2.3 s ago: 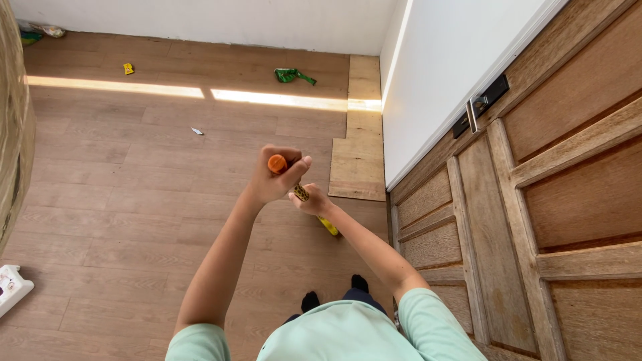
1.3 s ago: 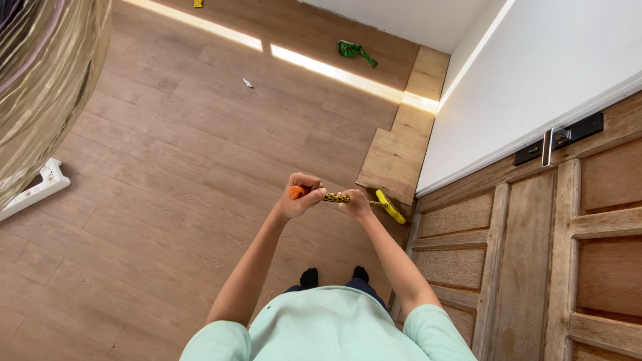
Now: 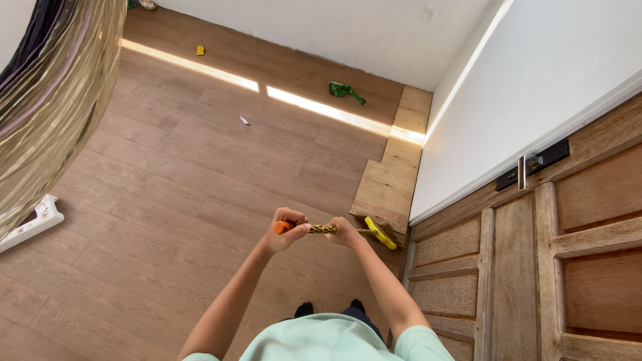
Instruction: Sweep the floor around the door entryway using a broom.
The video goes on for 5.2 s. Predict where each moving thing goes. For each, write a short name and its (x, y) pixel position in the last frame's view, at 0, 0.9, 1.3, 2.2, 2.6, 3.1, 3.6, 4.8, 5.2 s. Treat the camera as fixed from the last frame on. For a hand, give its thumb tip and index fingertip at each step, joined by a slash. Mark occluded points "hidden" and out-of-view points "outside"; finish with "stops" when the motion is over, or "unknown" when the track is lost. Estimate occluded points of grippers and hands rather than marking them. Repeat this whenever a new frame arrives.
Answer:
broom with yellow-black handle: (339, 230) (306, 221) (315, 212) (339, 158) (245, 112) (175, 92) (233, 116) (259, 19) outside
small white scrap: (245, 120) (245, 120) (245, 120) (245, 120) (245, 120) (245, 120) (245, 120) outside (410, 88)
left hand: (307, 227)/(288, 233) (297, 196)/(277, 208) (275, 194)/(252, 200) (331, 127)/(320, 131) (224, 54)/(199, 59) (168, 57)/(151, 54) (188, 74)/(175, 78) outside outside
right hand: (327, 231)/(333, 233) (293, 223)/(303, 229) (307, 214)/(312, 218) (333, 163)/(338, 171) (242, 125)/(251, 135) (181, 103)/(181, 105) (243, 131)/(244, 134) (254, 41)/(264, 48) (257, 9)/(262, 24)

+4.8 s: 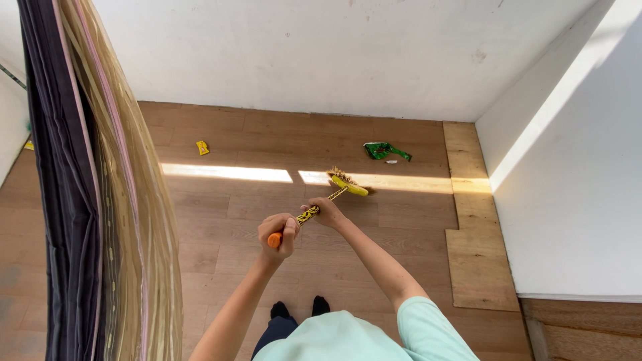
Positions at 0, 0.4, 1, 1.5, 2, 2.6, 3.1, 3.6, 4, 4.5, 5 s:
broom with yellow-black handle: (318, 209) (315, 188) (319, 117) (364, 86) (404, 97) (395, 39) (397, 109) (300, 83) (265, 92) (297, 77) (363, 89)
torn green wrapper: (383, 151) (383, 151) (383, 151) (383, 151) (383, 151) (298, 95) (243, 86) (243, 86) (223, 77) (210, 38) (210, 38)
small yellow packet: (203, 147) (203, 147) (203, 147) (203, 147) (203, 147) (203, 147) (203, 147) (203, 147) (208, 59) (195, 23) (195, 23)
small white scrap: (391, 161) (429, 128) (429, 128) (429, 128) (429, 128) (429, 128) (429, 128) (429, 128) (240, 64) (242, 47) (242, 47)
left hand: (290, 219)/(291, 234) (295, 115)/(293, 126) (317, 112)/(314, 105) (333, 51)/(332, 51) (393, 76)/(390, 77) outside (365, 76)/(365, 88) (298, 29)/(292, 50) (307, 81)/(297, 88) (249, 17)/(250, 41) (381, 11)/(369, 27)
right hand: (301, 209)/(316, 212) (302, 185)/(312, 198) (317, 123)/(315, 125) (355, 96)/(362, 105) (395, 117)/(395, 113) (370, 65)/(372, 61) (385, 128)/(386, 123) (290, 104)/(295, 105) (258, 109)/(256, 108) (296, 104)/(296, 100) (349, 117)/(355, 116)

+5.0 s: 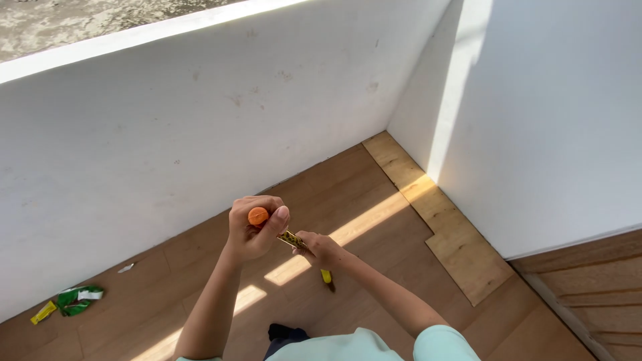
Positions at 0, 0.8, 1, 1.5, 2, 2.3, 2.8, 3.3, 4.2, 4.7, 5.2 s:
broom with yellow-black handle: (300, 245) (486, 288) (508, 298) (541, 232) (539, 215) (569, 266) outside outside outside outside outside
left hand: (280, 205)/(276, 224) (524, 266)/(512, 273) (535, 279)/(526, 284) outside/(603, 194) (617, 190)/(595, 188) (609, 227)/(588, 224) outside outside outside outside outside
right hand: (295, 252)/(299, 244) (459, 287)/(465, 283) (483, 297)/(486, 293) (496, 230)/(487, 233) (496, 216)/(496, 217) (530, 264)/(533, 269) (589, 307)/(589, 315) outside/(640, 309) (612, 282)/(612, 293) outside outside

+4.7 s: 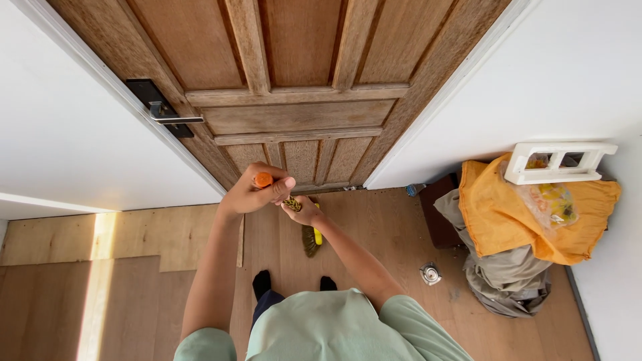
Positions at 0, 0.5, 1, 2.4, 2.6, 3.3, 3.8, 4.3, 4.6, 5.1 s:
broom with yellow-black handle: (297, 207) (340, 204) (290, 212) (80, 272) (92, 262) (186, 236) (92, 265) (224, 244) (199, 239) (96, 264)
left hand: (293, 183)/(280, 198) (297, 191)/(285, 210) (332, 203)/(315, 205) (39, 285)/(6, 303) (66, 281)/(42, 294) (84, 238)/(74, 261) (54, 297)/(33, 307) (165, 261)/(159, 272) (102, 240)/(90, 260) (112, 274)/(103, 274)
right hand: (281, 209)/(286, 213) (328, 210)/(334, 215) (270, 222)/(271, 223) (97, 255)/(114, 259) (119, 253)/(133, 258) (203, 232)/(211, 237) (118, 256)/(129, 264) (240, 242)/(245, 245) (219, 233)/(226, 239) (132, 253)/(141, 254)

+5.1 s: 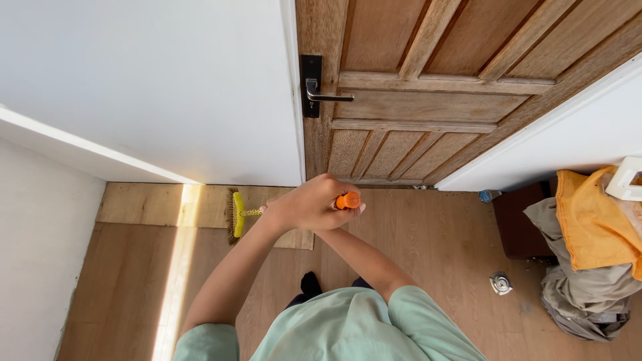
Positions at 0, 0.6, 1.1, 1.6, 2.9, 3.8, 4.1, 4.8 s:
broom with yellow-black handle: (281, 210) (345, 194) (354, 219) (321, 307) outside outside outside (310, 337)
left hand: (360, 209)/(344, 209) (304, 178)/(295, 191) (354, 211)/(348, 241) (358, 284)/(358, 303) outside outside (325, 341)/(329, 358) outside
right hand: (278, 211)/(284, 213) (334, 199)/(345, 203) (331, 239)/(335, 235) (316, 313)/(314, 308) outside (307, 359)/(310, 348) outside (306, 320)/(312, 311)

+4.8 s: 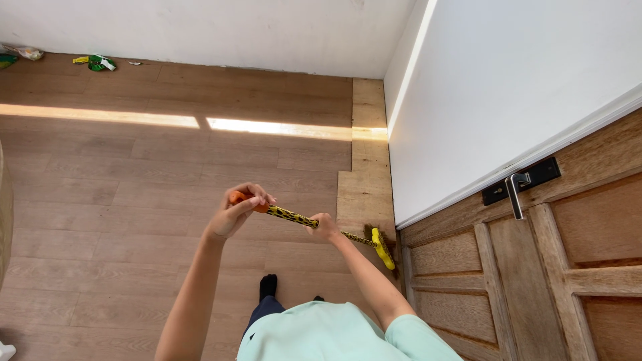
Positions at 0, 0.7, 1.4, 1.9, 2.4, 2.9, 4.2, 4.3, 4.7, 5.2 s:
broom with yellow-black handle: (314, 224) (226, 210) (312, 218) (260, 190) (342, 205) (352, 205) (379, 227) (374, 224) (411, 232) (469, 252)
left hand: (259, 198)/(259, 203) (210, 183)/(215, 184) (264, 196)/(266, 193) (293, 150)/(287, 159) (346, 179)/(339, 189) (351, 144)/(337, 165) (434, 210)/(406, 212) (440, 211)/(416, 212) (431, 211)/(413, 211) (503, 242)/(488, 244)
right hand: (306, 226)/(313, 231) (204, 194)/(202, 185) (310, 215)/(322, 225) (250, 192)/(249, 194) (330, 206)/(334, 212) (333, 206)/(335, 212) (355, 226)/(357, 225) (344, 222)/(346, 213) (391, 232)/(394, 239) (438, 247)/(441, 253)

